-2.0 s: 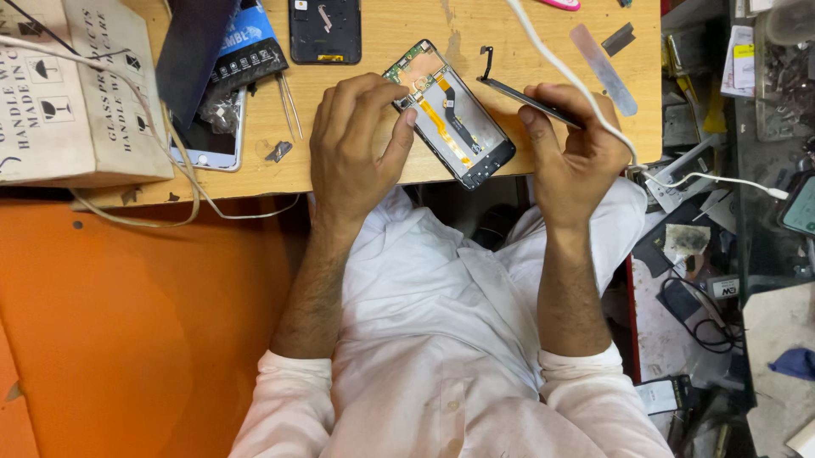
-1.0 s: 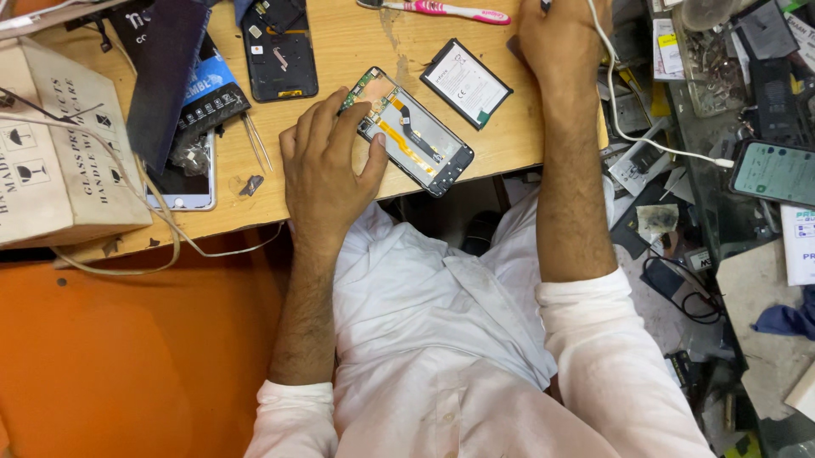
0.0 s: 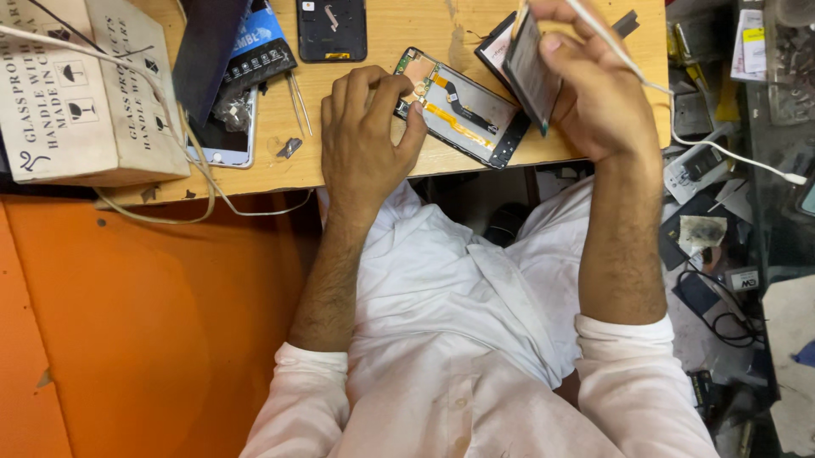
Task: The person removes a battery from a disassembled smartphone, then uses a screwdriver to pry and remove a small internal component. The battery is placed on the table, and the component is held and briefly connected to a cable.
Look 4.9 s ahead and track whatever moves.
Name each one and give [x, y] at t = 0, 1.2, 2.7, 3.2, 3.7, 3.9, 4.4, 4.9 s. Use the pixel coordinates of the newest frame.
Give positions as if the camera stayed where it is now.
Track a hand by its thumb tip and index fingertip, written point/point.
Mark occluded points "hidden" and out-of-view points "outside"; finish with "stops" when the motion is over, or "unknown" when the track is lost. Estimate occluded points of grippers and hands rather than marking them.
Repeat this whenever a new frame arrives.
opened smartphone with exposed circuit board: [458, 108] [465, 115] [471, 95] stops
black battery with white label and flex connector: [502, 51] [502, 51] [528, 64] [531, 65] [534, 63] [534, 69] [537, 67] [542, 78]
black battery with white label: [531, 70] [586, 16] outside stops
left hand: [417, 108]/[407, 93] [414, 110]/[404, 94] [477, 65]/[468, 44] [483, 68]/[468, 45] [494, 62]/[484, 57] [498, 63]/[493, 65] [501, 51]/[500, 35] [508, 59]/[513, 41]
right hand: [552, 46]/[548, 10] [544, 44]/[576, 12] [495, 81]/[507, 50] [496, 82]/[507, 55] [515, 82]/[531, 49] [515, 89]/[529, 58] [517, 86]/[529, 57] [525, 91]/[534, 68]

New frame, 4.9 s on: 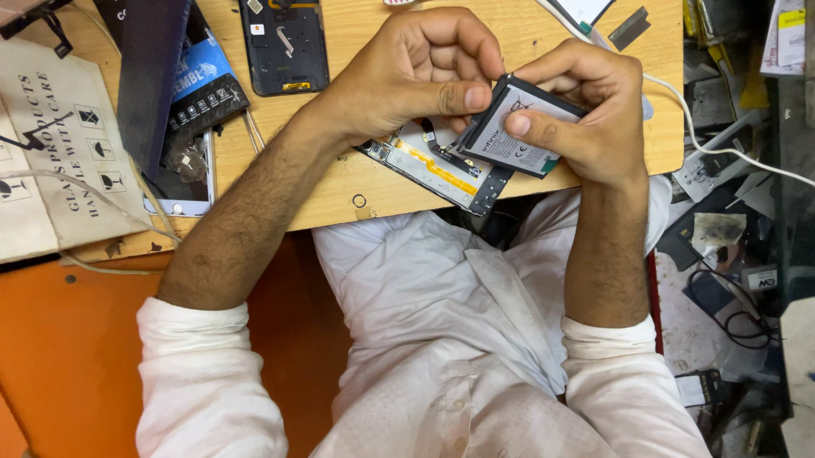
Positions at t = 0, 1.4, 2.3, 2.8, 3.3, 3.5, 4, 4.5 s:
black battery with white label and flex connector: [521, 126] [522, 124] [530, 78] [523, 80] [525, 82] [525, 91] [522, 103] [523, 85]
left hand: [485, 95]/[494, 67] [475, 99]/[480, 72] [492, 55]/[492, 33] [488, 50]/[481, 33] [476, 53]/[473, 38] [475, 58]/[475, 51] [482, 62]/[484, 68] [484, 47]/[483, 34]
right hand: [512, 118]/[523, 88] [511, 115]/[524, 85] [503, 82]/[524, 35] [497, 86]/[516, 37] [496, 87]/[512, 39] [498, 95]/[510, 47] [507, 104]/[513, 56] [500, 88]/[517, 38]

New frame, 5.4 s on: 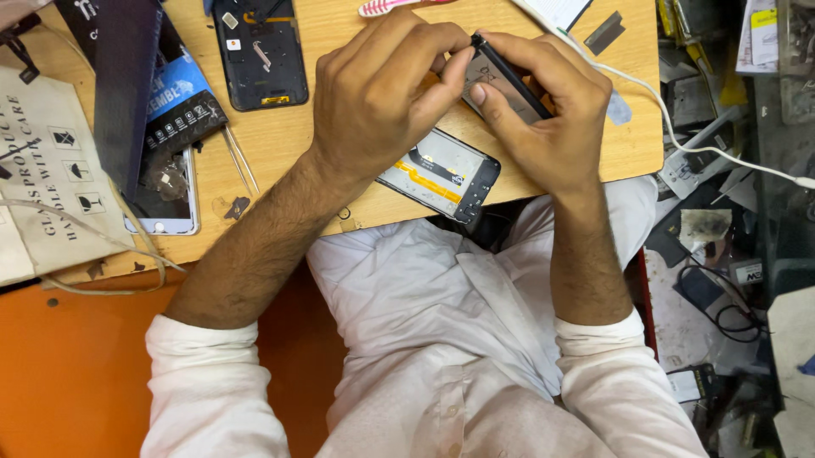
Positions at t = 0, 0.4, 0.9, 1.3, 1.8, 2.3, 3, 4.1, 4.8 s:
black battery with white label and flex connector: [504, 87] [500, 91] [497, 112] [495, 122] [492, 120] [490, 119] [493, 108] [504, 98] [490, 105]
left hand: [457, 55]/[453, 40] [458, 53]/[446, 53] [453, 73]/[450, 74] [444, 65]/[451, 79] [445, 63]/[445, 77] [447, 72]/[445, 81] [452, 76]/[445, 64] [452, 75]/[456, 63] [449, 79]/[444, 71]
right hand: [478, 87]/[494, 45] [473, 91]/[485, 49] [482, 111]/[490, 61] [481, 117]/[479, 69] [478, 116]/[479, 65] [479, 119]/[485, 72] [483, 107]/[491, 60] [484, 93]/[496, 51] [476, 108]/[488, 63]

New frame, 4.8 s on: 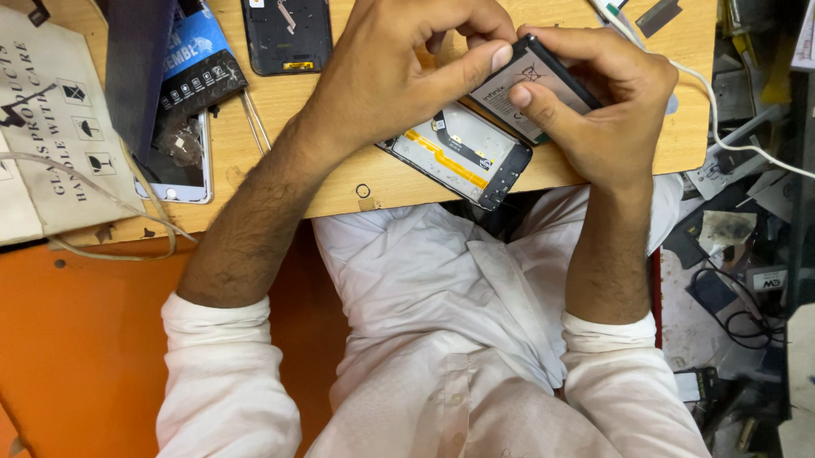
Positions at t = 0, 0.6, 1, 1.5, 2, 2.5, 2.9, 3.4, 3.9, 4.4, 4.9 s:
opened smartphone with exposed circuit board: [453, 149] [453, 149] [453, 149] [453, 149] [453, 149] [453, 149] [453, 149] [445, 132] [468, 115] [465, 116] [461, 115]
black battery with white label and flex connector: [532, 90] [526, 100] [518, 109] [577, 87] [561, 91] [547, 92] [529, 89] [470, 144] [487, 119] [483, 119] [478, 117]
left hand: [495, 58]/[490, 48] [500, 56]/[493, 49] [502, 73]/[487, 67] [508, 69]/[557, 17] [534, 51]/[541, 31] [529, 52]/[532, 31] [509, 44]/[510, 28] [406, 78]/[402, 51] [402, 43]/[406, 46] [404, 57]/[407, 48] [401, 55]/[404, 48]
right hand: [514, 92]/[533, 44] [509, 98]/[532, 41] [513, 104]/[539, 38] [589, 67]/[614, 5] [556, 85]/[596, 18] [537, 87]/[576, 23] [482, 127]/[560, 52] [445, 181]/[448, 128] [476, 174]/[465, 118] [467, 173]/[453, 121] [474, 158]/[470, 117]

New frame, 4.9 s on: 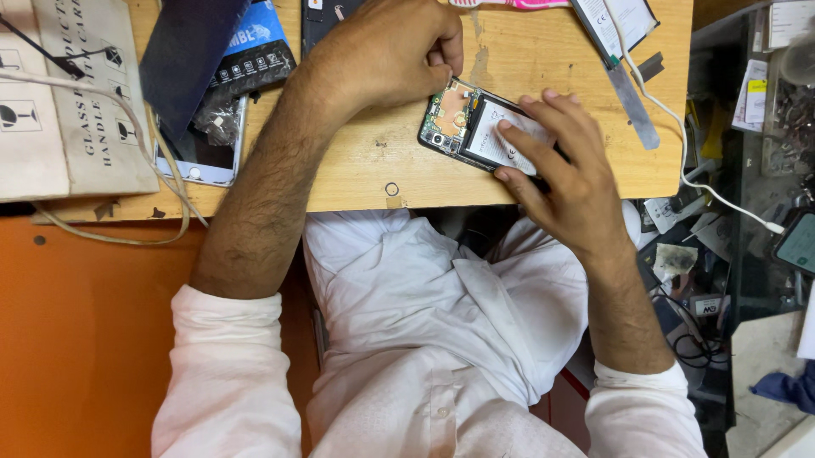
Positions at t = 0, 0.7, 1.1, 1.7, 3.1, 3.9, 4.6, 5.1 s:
left hand: [441, 73]/[444, 67] [438, 71]/[444, 68] [441, 73]/[447, 68] [438, 74]/[443, 66] [462, 114]/[450, 73] [463, 116]/[450, 72] [465, 97]/[455, 68] [461, 97]/[447, 73]
right hand: [503, 173]/[509, 135] [549, 180]/[559, 171] [537, 185]/[547, 175] [511, 195]/[517, 154] [499, 109]/[488, 81] [482, 90]/[492, 84] [482, 85]/[489, 76] [478, 94]/[485, 82]

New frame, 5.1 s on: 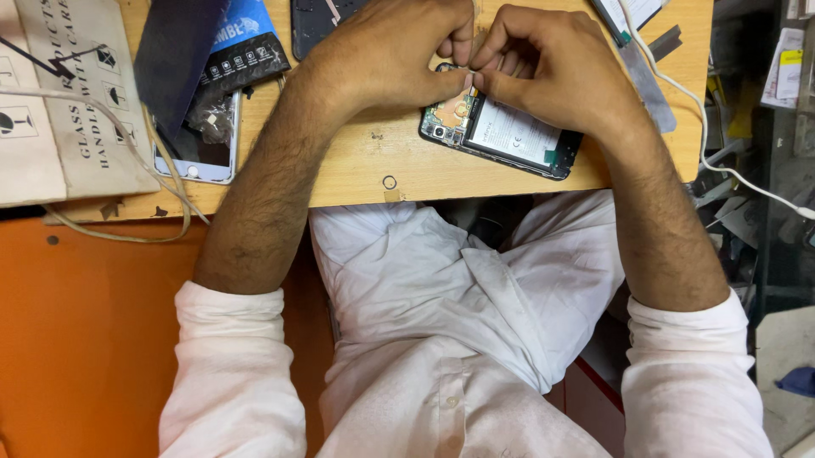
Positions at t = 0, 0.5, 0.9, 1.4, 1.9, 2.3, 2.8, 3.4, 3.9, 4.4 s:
left hand: [464, 83]/[450, 58] [462, 83]/[450, 59] [462, 84]/[452, 56] [469, 81]/[445, 65] [468, 82]/[446, 66] [471, 85]/[444, 64] [471, 83]/[448, 62] [469, 83]/[445, 63] [470, 91]/[450, 70] [465, 90]/[451, 75]
right hand: [483, 79]/[490, 66] [482, 85]/[483, 65] [480, 77]/[480, 61] [498, 134]/[474, 108] [496, 132]/[476, 107] [494, 130]/[477, 105] [495, 131]/[477, 106] [497, 138]/[477, 112] [495, 140]/[481, 114] [496, 141]/[482, 116]

